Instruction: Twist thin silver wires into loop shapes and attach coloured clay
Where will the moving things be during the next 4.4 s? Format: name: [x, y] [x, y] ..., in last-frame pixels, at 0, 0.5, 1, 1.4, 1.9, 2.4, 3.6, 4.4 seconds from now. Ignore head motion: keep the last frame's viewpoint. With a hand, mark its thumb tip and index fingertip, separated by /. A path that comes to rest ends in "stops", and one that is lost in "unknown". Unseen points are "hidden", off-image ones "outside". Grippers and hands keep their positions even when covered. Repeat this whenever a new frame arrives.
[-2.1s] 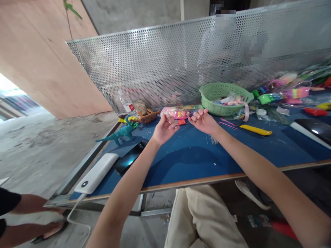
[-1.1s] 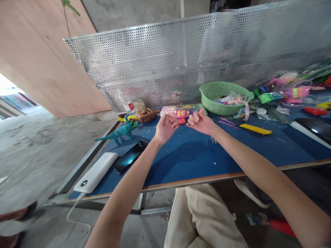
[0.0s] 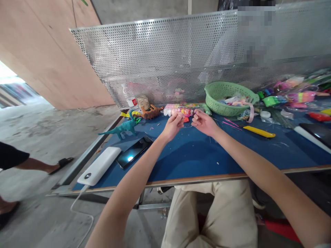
thin silver wire: [188, 123] [190, 123] [187, 125] [187, 126] [188, 128] [187, 132] [187, 131] [187, 134]
left hand: [183, 113]/[180, 120] [188, 121]/[188, 125] [189, 121]/[189, 122] [187, 120]/[187, 121] [189, 123]/[187, 122] [190, 123]/[187, 122] [188, 123]/[187, 122] [188, 127]/[187, 127]
right hand: [196, 112]/[197, 114] [193, 120]/[195, 123] [189, 123]/[190, 123] [188, 122]/[190, 123] [190, 119]/[190, 123] [189, 119]/[190, 124] [189, 124]/[189, 125] [189, 128]/[189, 130]

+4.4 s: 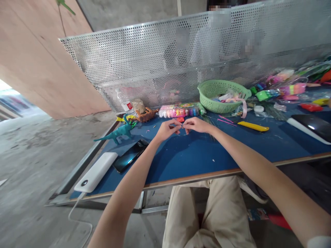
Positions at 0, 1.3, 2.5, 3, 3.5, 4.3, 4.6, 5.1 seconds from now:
thin silver wire: [182, 134] [182, 135] [182, 132] [183, 132] [185, 132] [184, 131] [184, 129] [183, 126]
green plastic basket: [223, 96] [223, 96] [223, 96] [223, 96] [224, 89] [225, 90] [223, 91] [219, 95]
left hand: [182, 127]/[181, 127] [178, 120]/[175, 116] [183, 127]/[182, 126] [184, 127]/[181, 127] [184, 128]/[182, 127] [185, 129]/[184, 128] [183, 127]/[185, 128] [183, 123]/[182, 122]
right hand: [183, 127]/[183, 130] [185, 117]/[185, 121] [184, 128]/[181, 131] [215, 110]/[214, 103] [220, 117]/[213, 115] [217, 117]/[215, 115] [217, 117]/[217, 110] [204, 107]/[204, 104]

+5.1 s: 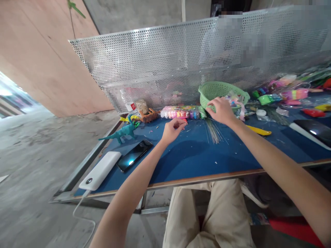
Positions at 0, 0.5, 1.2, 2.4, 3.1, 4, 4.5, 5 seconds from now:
left hand: [187, 125]/[185, 124] [187, 126]/[185, 125] [187, 128]/[187, 128] [188, 125]/[186, 125] [189, 126]/[186, 125] [190, 131]/[186, 133] [189, 134]/[186, 135] [190, 131]/[186, 133]
right hand: [207, 109]/[208, 106] [187, 123]/[187, 126] [188, 124]/[189, 129] [189, 124]/[187, 125] [190, 123]/[189, 126] [189, 127]/[188, 129] stops

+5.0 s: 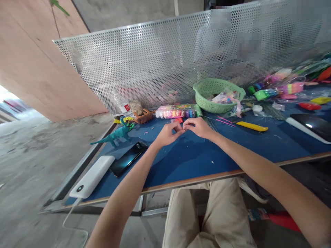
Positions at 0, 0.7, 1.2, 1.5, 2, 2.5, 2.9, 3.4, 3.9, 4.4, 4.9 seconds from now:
thin silver wire: [184, 131] [183, 125] [184, 127] [183, 128] [182, 134] [182, 138] [181, 137] [184, 130] [181, 124] [182, 125] [183, 129]
left hand: [185, 131]/[181, 133] [180, 127]/[180, 129] [183, 127]/[184, 128] [181, 128]/[183, 129] [181, 135]/[182, 138] [182, 140]/[184, 140] [184, 139]/[184, 139] [183, 131]/[183, 132] [179, 124]/[181, 124] [181, 125]/[181, 123] [183, 129]/[183, 132]
right hand: [184, 127]/[183, 129] [183, 122]/[181, 124] [185, 122]/[184, 125] [185, 125]/[184, 127] [183, 132]/[182, 134] [183, 137]/[181, 139] [183, 136]/[181, 139] [185, 127]/[185, 132] [182, 123]/[184, 126] [183, 121]/[185, 123] [185, 126]/[185, 129]

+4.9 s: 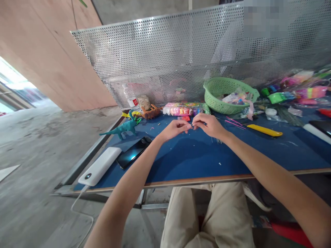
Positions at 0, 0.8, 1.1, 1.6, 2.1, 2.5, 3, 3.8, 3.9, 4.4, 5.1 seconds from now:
left hand: [192, 127]/[191, 130] [193, 131]/[191, 132] [191, 126]/[190, 127] [191, 124]/[190, 123] [190, 128]/[189, 130] [190, 127]/[190, 129] [191, 127]/[190, 128] [192, 128]/[191, 130] [192, 128]/[191, 130] [190, 127]/[189, 129] [192, 131]/[190, 133]

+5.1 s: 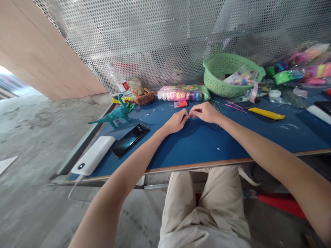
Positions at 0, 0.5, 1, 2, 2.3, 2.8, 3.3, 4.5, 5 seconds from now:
thin silver wire: [189, 116] [190, 117] [188, 109] [188, 109] [189, 110] [191, 114] [191, 114] [190, 110] [191, 117]
left hand: [189, 117]/[187, 119] [189, 118]/[188, 121] [188, 109]/[185, 112] [189, 111]/[186, 113] [189, 112]/[187, 114] [191, 115]/[189, 118] [191, 107]/[185, 112] [190, 109]/[189, 112] [190, 112]/[187, 114]
right hand: [190, 114]/[190, 117] [189, 116]/[191, 118] [190, 108]/[188, 104] [190, 106]/[189, 108] [190, 107]/[191, 110] [191, 112]/[193, 114] [192, 111]/[190, 108] [192, 107]/[188, 109] [191, 110]/[192, 115]

